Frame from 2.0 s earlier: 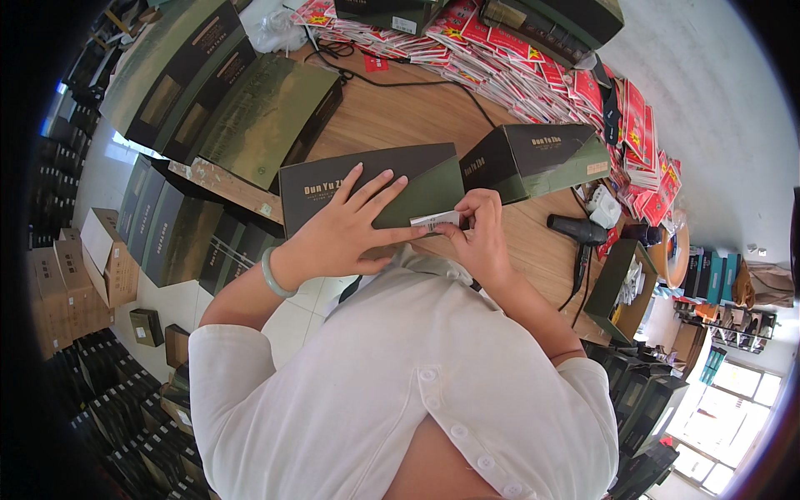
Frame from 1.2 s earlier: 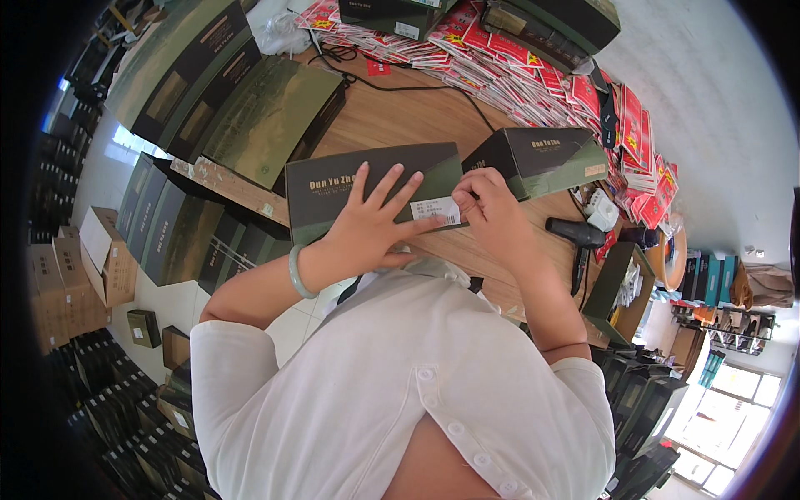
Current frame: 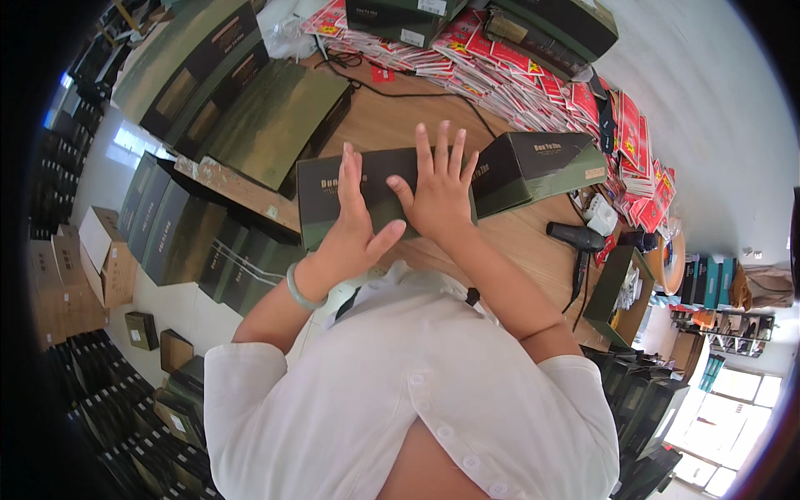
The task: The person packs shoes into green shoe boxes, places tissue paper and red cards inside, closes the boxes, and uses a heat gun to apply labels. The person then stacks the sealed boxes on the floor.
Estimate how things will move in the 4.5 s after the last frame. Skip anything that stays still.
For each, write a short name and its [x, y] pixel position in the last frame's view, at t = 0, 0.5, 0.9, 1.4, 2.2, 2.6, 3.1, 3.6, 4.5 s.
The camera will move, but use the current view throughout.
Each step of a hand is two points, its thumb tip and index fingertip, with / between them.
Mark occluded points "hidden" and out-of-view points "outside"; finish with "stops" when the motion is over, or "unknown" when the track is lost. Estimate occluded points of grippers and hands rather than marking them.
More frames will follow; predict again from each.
green shoe box: [385, 197] [388, 205] [406, 301] [384, 379] [241, 486] [202, 477] [172, 464] [154, 449] [182, 483]
white barcode label: [445, 214] [446, 214] [460, 321] [446, 363] [244, 462] [189, 454] [158, 442] [141, 424] [171, 464]
left hand: [399, 226]/[350, 156] [285, 191]/[297, 180] [329, 315]/[355, 300] [343, 386]/[357, 362] outside/[267, 481] outside/[222, 482] [192, 488]/[188, 469] [171, 465]/[173, 449] [196, 488]/[204, 487]
right hand: [390, 179]/[427, 129] [470, 170]/[474, 154] [497, 259]/[446, 272] [437, 349]/[412, 342] [206, 462]/[219, 447] [167, 454]/[185, 450] [148, 444]/[161, 440] [132, 427]/[142, 423] [159, 416]/[164, 409]

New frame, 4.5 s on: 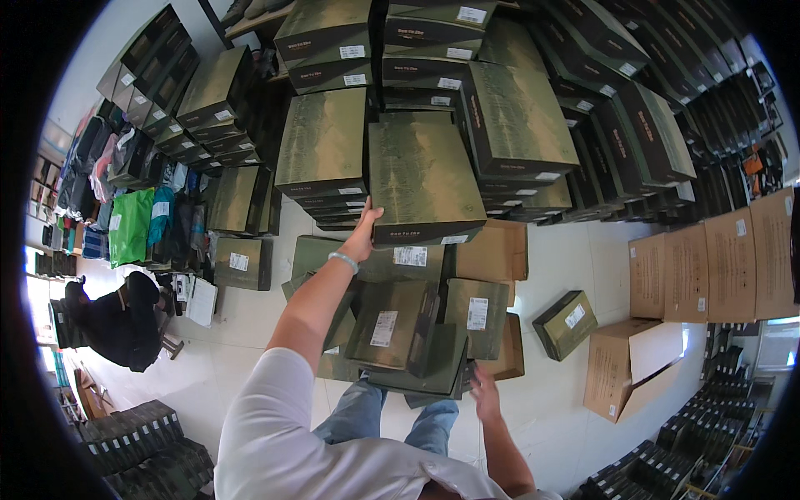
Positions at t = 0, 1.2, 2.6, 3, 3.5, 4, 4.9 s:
green shoe box: [422, 179] [413, 157] [413, 157] [413, 157] [413, 157] hidden hidden
white barcode label: [455, 239] [445, 190] [445, 190] [445, 190] hidden hidden hidden
left hand: [379, 209]/[373, 197] [396, 282]/[398, 277] [387, 422]/[391, 421] [356, 398]/[359, 394] [375, 494]/[372, 487] outside outside
right hand: [485, 374]/[480, 367] [445, 399]/[445, 398] [406, 434]/[408, 429] [462, 416]/[464, 409] [515, 370]/[515, 366] [340, 437]/[340, 429] [210, 464]/[209, 457]

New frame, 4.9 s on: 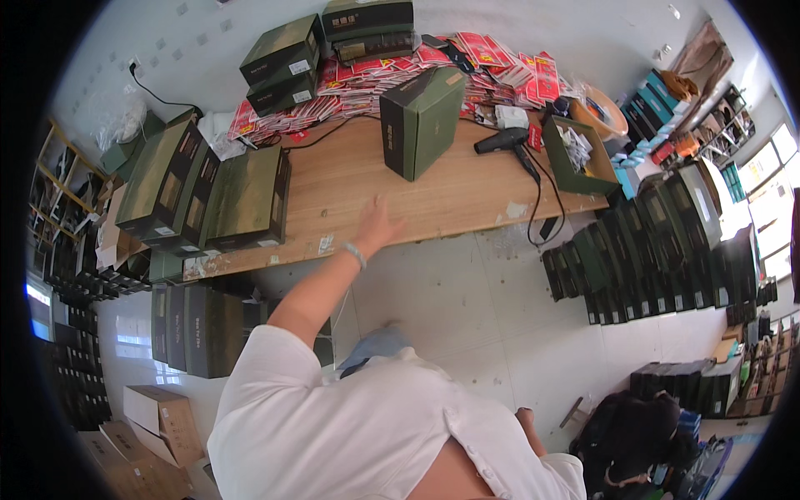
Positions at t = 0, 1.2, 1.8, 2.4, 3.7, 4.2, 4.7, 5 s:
green shoe box with orange sticker: [421, 120] [358, 292] outside outside hidden hidden hidden hidden
empty green shoe box: [212, 331] [212, 331] [212, 331] [212, 331] [241, 268] [378, 236] [388, 190] [396, 145]
left hand: [401, 222]/[383, 195] [373, 331]/[336, 360] outside/[375, 499] [283, 414]/[276, 422] [248, 377]/[224, 370] [291, 236]/[286, 225] [335, 203]/[338, 212] [398, 217]/[404, 233]
right hand: [515, 405]/[517, 406] [491, 254]/[490, 252] [412, 298]/[410, 294] [403, 286]/[402, 281] [309, 218]/[299, 209] [433, 197]/[446, 183] [438, 224]/[460, 216] [440, 203]/[464, 204]

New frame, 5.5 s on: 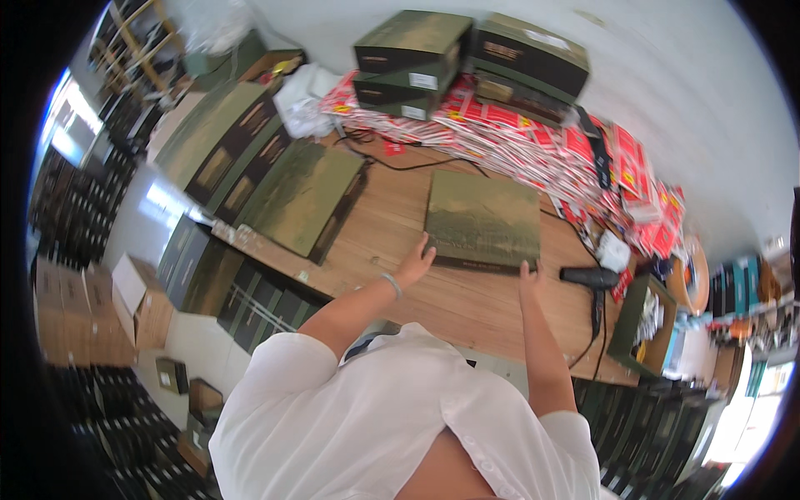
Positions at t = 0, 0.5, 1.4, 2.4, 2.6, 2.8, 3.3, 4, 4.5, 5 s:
empty green shoe box: [482, 221] [442, 276] [437, 254] [403, 223] [405, 222] stops
green shoe box with shipping label: [690, 431] [690, 431] [690, 431] [690, 431] [690, 431] [690, 431] [691, 440] [695, 424] [673, 385] [527, 314]
left hand: [430, 249]/[422, 236] [375, 275]/[378, 270] [371, 273]/[367, 263] [326, 263]/[318, 255] [350, 255]/[340, 238] [399, 262]/[392, 240] [528, 368]/[522, 345] [555, 384]/[551, 364] [563, 345]/[556, 327] [489, 298]/[470, 291]
right hand: [521, 264]/[534, 262] [479, 341]/[482, 322] [542, 274]/[527, 274] [450, 262]/[470, 251] [514, 341]/[529, 346] [547, 386]/[551, 393] [669, 478]/[662, 475] [682, 454]/[673, 441] [661, 434]/[647, 419] [557, 369]/[538, 362]

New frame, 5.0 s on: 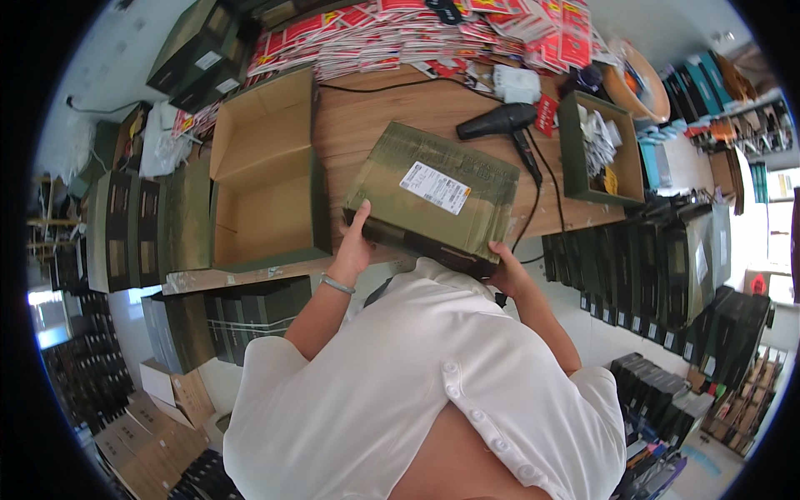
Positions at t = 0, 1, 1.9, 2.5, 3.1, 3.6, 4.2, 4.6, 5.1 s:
green shoe box with shipping label: [432, 196] [415, 178] [427, 181] [439, 184] [424, 140] [434, 158] [423, 184] [424, 187] [426, 170]
left hand: [366, 205]/[357, 206] [378, 190]/[361, 172] [364, 169]/[342, 160] [373, 220]/[384, 216] [334, 131]/[357, 161] [344, 180]/[367, 196] [370, 255]/[369, 247] [349, 236]/[361, 239] [311, 185]/[328, 179]
right hand: [494, 242]/[478, 240] [454, 206]/[462, 196] [479, 209]/[482, 203] [526, 198]/[508, 205] [501, 100]/[501, 100] [517, 156]/[517, 139] [495, 231]/[494, 218] [509, 204]/[502, 206] [525, 155]/[515, 159]

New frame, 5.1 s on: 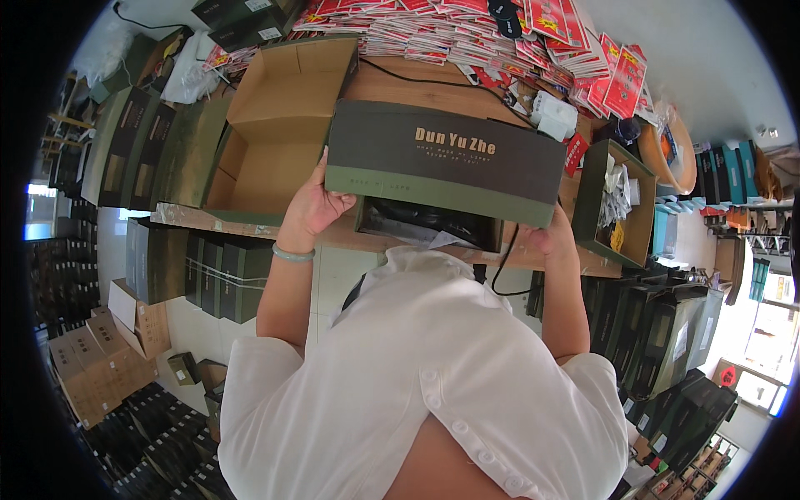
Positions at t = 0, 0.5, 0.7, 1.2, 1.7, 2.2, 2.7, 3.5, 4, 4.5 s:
green shoe box with shipping label: [440, 175] [445, 148] [446, 152] [445, 151] [444, 148] [436, 191] [437, 188] [425, 166] [425, 151] [419, 148]
black hair dryer: [526, 193] [526, 193] [526, 193] [526, 193] [526, 193] [526, 193] [526, 193] [561, 143] [498, 119] [419, 102]
white tissue paper: [438, 239] [438, 239] [432, 231] [457, 219] [450, 212] hidden hidden hidden hidden hidden
left hand: [322, 155]/[340, 155] [380, 177]/[384, 170] [405, 230]/[409, 217] [432, 210]/[437, 212] [419, 178]/[414, 168] [321, 216]/[322, 207] [370, 201]/[358, 177] [364, 206]/[356, 183] [380, 165]/[364, 145] [389, 153]/[372, 132]
right hand: [543, 190]/[532, 191] [560, 125]/[558, 122] [561, 127]/[560, 125] [555, 136]/[557, 136] [549, 156]/[548, 154] [533, 224]/[535, 217] [502, 213]/[521, 203] [540, 181]/[540, 192] [501, 181]/[506, 202] [450, 176]/[469, 199]

